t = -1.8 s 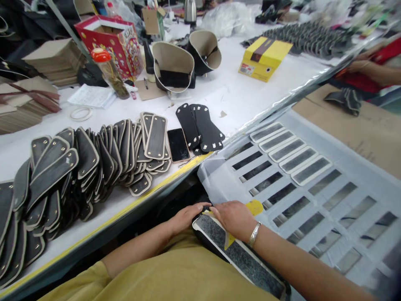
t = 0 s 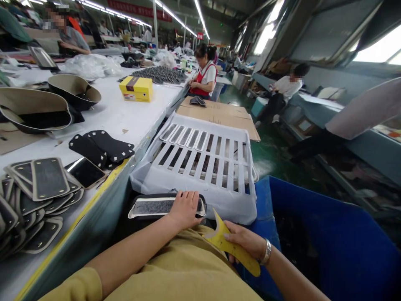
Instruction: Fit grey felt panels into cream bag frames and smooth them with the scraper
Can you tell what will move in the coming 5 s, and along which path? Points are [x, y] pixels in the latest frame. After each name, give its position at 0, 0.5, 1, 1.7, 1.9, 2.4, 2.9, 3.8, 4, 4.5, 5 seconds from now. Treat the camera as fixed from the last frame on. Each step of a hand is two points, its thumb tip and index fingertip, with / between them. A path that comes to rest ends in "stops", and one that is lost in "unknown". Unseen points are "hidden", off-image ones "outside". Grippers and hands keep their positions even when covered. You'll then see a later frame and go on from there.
yellow plastic scraper: [229, 243] [218, 214] [216, 211] [215, 215] [215, 214] [213, 213] [214, 214] [212, 210] [213, 208] [232, 194] hidden
left hand: [203, 217]/[199, 192] [198, 211]/[203, 187] [197, 209]/[205, 187] [197, 207]/[207, 188] [197, 207]/[207, 188] [197, 208]/[207, 191] [200, 218]/[207, 193] [204, 220]/[206, 189] [203, 219]/[204, 188] [202, 222]/[198, 193] [194, 219]/[192, 192]
right hand: [223, 233]/[218, 230] [216, 215]/[217, 214] [213, 210]/[213, 210] [210, 213]/[211, 213] [210, 214]/[211, 213] [209, 211]/[210, 212] [207, 211]/[209, 212] [205, 205]/[207, 208] [206, 199]/[209, 201] [221, 190]/[221, 191] unknown

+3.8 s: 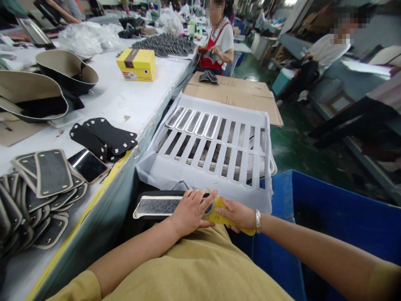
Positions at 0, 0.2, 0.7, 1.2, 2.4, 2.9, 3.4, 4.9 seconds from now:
yellow plastic scraper: [223, 214] [224, 213] [250, 203] hidden [144, 234] [127, 235] [126, 236] hidden
left hand: [213, 225]/[216, 191] [212, 224]/[214, 190] [210, 226]/[207, 194] [201, 225]/[200, 193] [147, 209]/[145, 193] [146, 206]/[143, 191] [142, 209]/[135, 191] [117, 197]/[140, 192]
right hand: [214, 209]/[217, 210] [216, 202]/[219, 204] [236, 198]/[235, 197] unknown

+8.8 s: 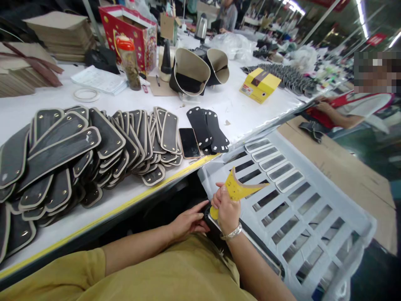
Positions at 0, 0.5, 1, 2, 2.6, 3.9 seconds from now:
yellow plastic scraper: [234, 190] [210, 190] [245, 195] [230, 188] [217, 192] outside
left hand: [204, 213]/[208, 201] [203, 213]/[207, 204] [200, 213]/[205, 202] [209, 207]/[211, 199] [214, 207]/[215, 199] [216, 220]/[217, 200]
right hand: [222, 184]/[216, 184] [201, 193]/[198, 186] [233, 188]/[228, 187] [223, 183]/[220, 185] [212, 187]/[209, 186] [332, 278]/[319, 271]

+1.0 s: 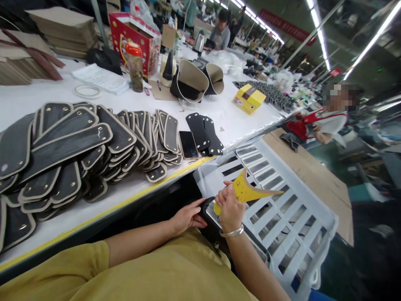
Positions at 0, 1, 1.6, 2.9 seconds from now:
yellow plastic scraper: [241, 191] [228, 187] [217, 190] [326, 278]
left hand: [201, 210]/[203, 201] [208, 205]/[209, 199] [213, 204]/[213, 198] [215, 216]/[215, 199]
right hand: [232, 185]/[227, 185] [223, 182]/[218, 184] [212, 186]/[210, 185] [306, 258]/[298, 255]

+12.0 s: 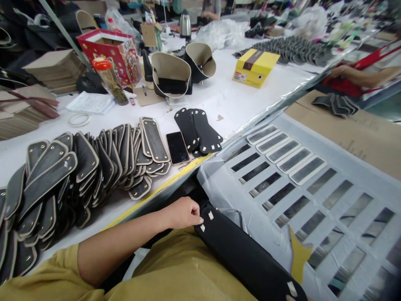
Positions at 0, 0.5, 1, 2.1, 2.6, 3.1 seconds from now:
black bag with cream-edged grey felt base: [238, 264] [239, 274] [239, 275] [260, 242] [277, 261] [269, 252]
black oval base panel with metal tabs: [249, 258] [250, 259] [247, 258] [254, 263] [259, 269] [257, 271]
left hand: [201, 221]/[195, 223] [200, 221]/[206, 206] [201, 219]/[218, 224] [250, 282]/[250, 270] [251, 283]/[254, 276] outside

